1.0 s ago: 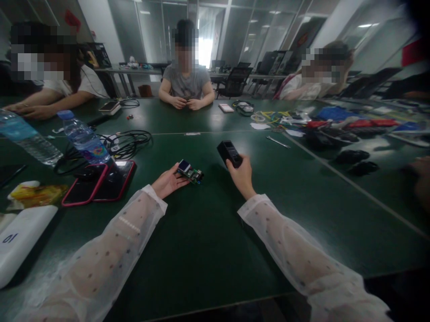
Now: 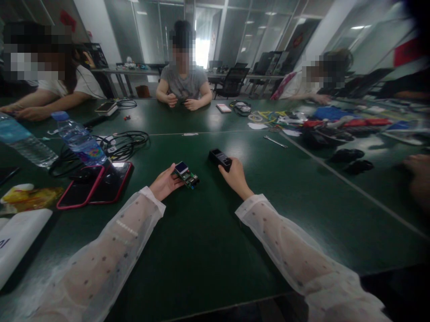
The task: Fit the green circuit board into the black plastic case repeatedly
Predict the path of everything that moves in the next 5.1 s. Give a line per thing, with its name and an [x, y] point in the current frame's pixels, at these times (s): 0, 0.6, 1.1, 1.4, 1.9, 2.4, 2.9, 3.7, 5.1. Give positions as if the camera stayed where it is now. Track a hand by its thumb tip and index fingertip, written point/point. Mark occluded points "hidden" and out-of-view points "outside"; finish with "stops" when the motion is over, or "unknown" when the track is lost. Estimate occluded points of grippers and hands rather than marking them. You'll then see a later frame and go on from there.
black plastic case: [220, 160] [220, 160] [192, 167] [189, 171] stops
left hand: [176, 165]/[183, 166] [174, 165]/[183, 165] [173, 163]/[181, 165] [171, 160]/[181, 167] [180, 169]/[180, 166] [187, 173]/[185, 165] [193, 181]/[186, 166] [193, 180]/[189, 169] [177, 167]/[182, 166]
right hand: [221, 166]/[226, 159] [220, 165]/[227, 157] [195, 177]/[200, 163] [191, 182]/[196, 167] [192, 181]/[193, 170] [195, 178]/[195, 170] [198, 177]/[198, 169] [197, 176]/[198, 169] [202, 170]/[201, 166]

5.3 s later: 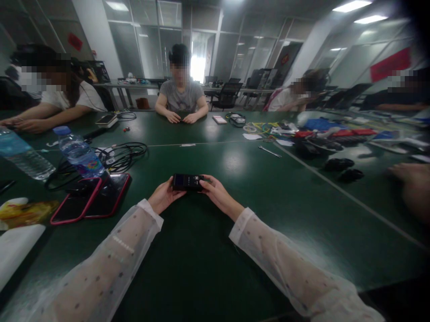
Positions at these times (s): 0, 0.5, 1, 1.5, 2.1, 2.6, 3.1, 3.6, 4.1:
black plastic case: [188, 182] [190, 183] [190, 185] [190, 184] [190, 186] [190, 184] [211, 166] [224, 167] [219, 171]
right hand: [201, 182]/[201, 177] [197, 186]/[197, 174] [194, 192]/[195, 178] [195, 192]/[196, 179] [194, 194]/[196, 180] [194, 192]/[197, 179] [212, 176]/[219, 165] [224, 173]/[231, 165] [221, 176]/[226, 167]

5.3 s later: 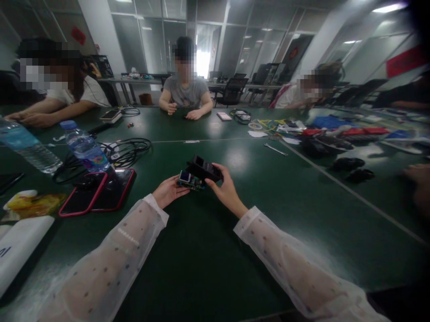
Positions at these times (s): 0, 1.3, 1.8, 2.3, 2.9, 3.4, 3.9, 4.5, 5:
black plastic case: [205, 170] [193, 182] [192, 181] [192, 181] [193, 180] [194, 180] [193, 182] [193, 181] [222, 160]
right hand: [207, 180]/[213, 165] [197, 192]/[199, 176] [204, 181]/[203, 174] [205, 181]/[202, 175] [205, 179]/[204, 176] [199, 187]/[202, 176] [198, 191]/[199, 176] [198, 190]/[200, 176] [221, 171]/[229, 161]

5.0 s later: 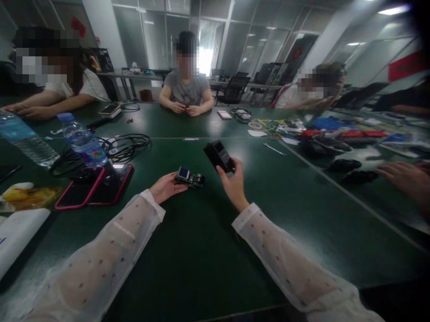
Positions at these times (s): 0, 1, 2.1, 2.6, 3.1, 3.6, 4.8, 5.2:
black plastic case: [220, 157] [227, 165] [227, 165] [227, 165] [211, 163] [193, 174] [191, 179] [191, 178]
right hand: [218, 168]/[227, 158] [224, 170]/[234, 166] [223, 167]/[235, 162] [225, 169]/[234, 162] [214, 172]/[220, 158] [199, 183]/[202, 167] [204, 177]/[201, 172] [205, 177]/[201, 173]

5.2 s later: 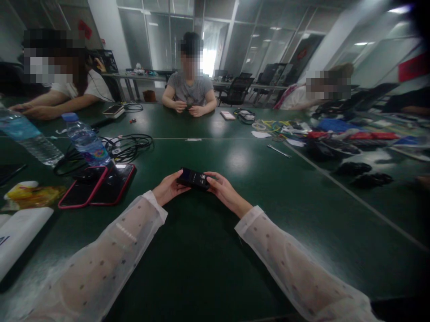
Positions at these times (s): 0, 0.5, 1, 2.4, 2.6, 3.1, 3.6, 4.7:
black plastic case: [193, 179] [194, 180] [194, 179] [229, 166] [229, 165] [229, 166] [228, 166] [193, 178]
left hand: [182, 171]/[186, 172] [181, 170]/[185, 172] [177, 171]/[184, 173] [184, 182]/[182, 165] [185, 183]/[183, 167] [185, 183]/[183, 170] [184, 182]/[184, 170] [190, 187]/[180, 166]
right hand: [207, 178]/[204, 174] [198, 190]/[199, 172] [199, 187]/[200, 174] [228, 172]/[237, 166] [228, 172]/[236, 166] [228, 172]/[237, 165] [227, 171]/[235, 164] [200, 186]/[200, 169]

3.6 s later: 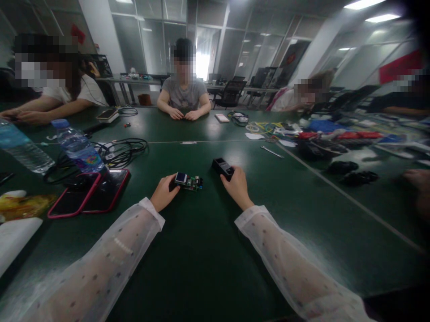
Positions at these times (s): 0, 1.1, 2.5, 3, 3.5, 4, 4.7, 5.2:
black plastic case: [223, 168] [188, 182] [190, 186] [189, 185] [189, 179] stops
left hand: [179, 186]/[179, 174] [185, 191]/[175, 170] [179, 178]/[181, 178] [179, 177]/[181, 175] [179, 176]/[184, 177] [176, 175]/[183, 177] stops
right hand: [223, 174]/[230, 167] [196, 190]/[195, 172] [197, 187]/[198, 176] [199, 185]/[199, 176] [201, 180]/[201, 175] [198, 181]/[197, 176] [192, 191]/[193, 175] [192, 193]/[193, 177]

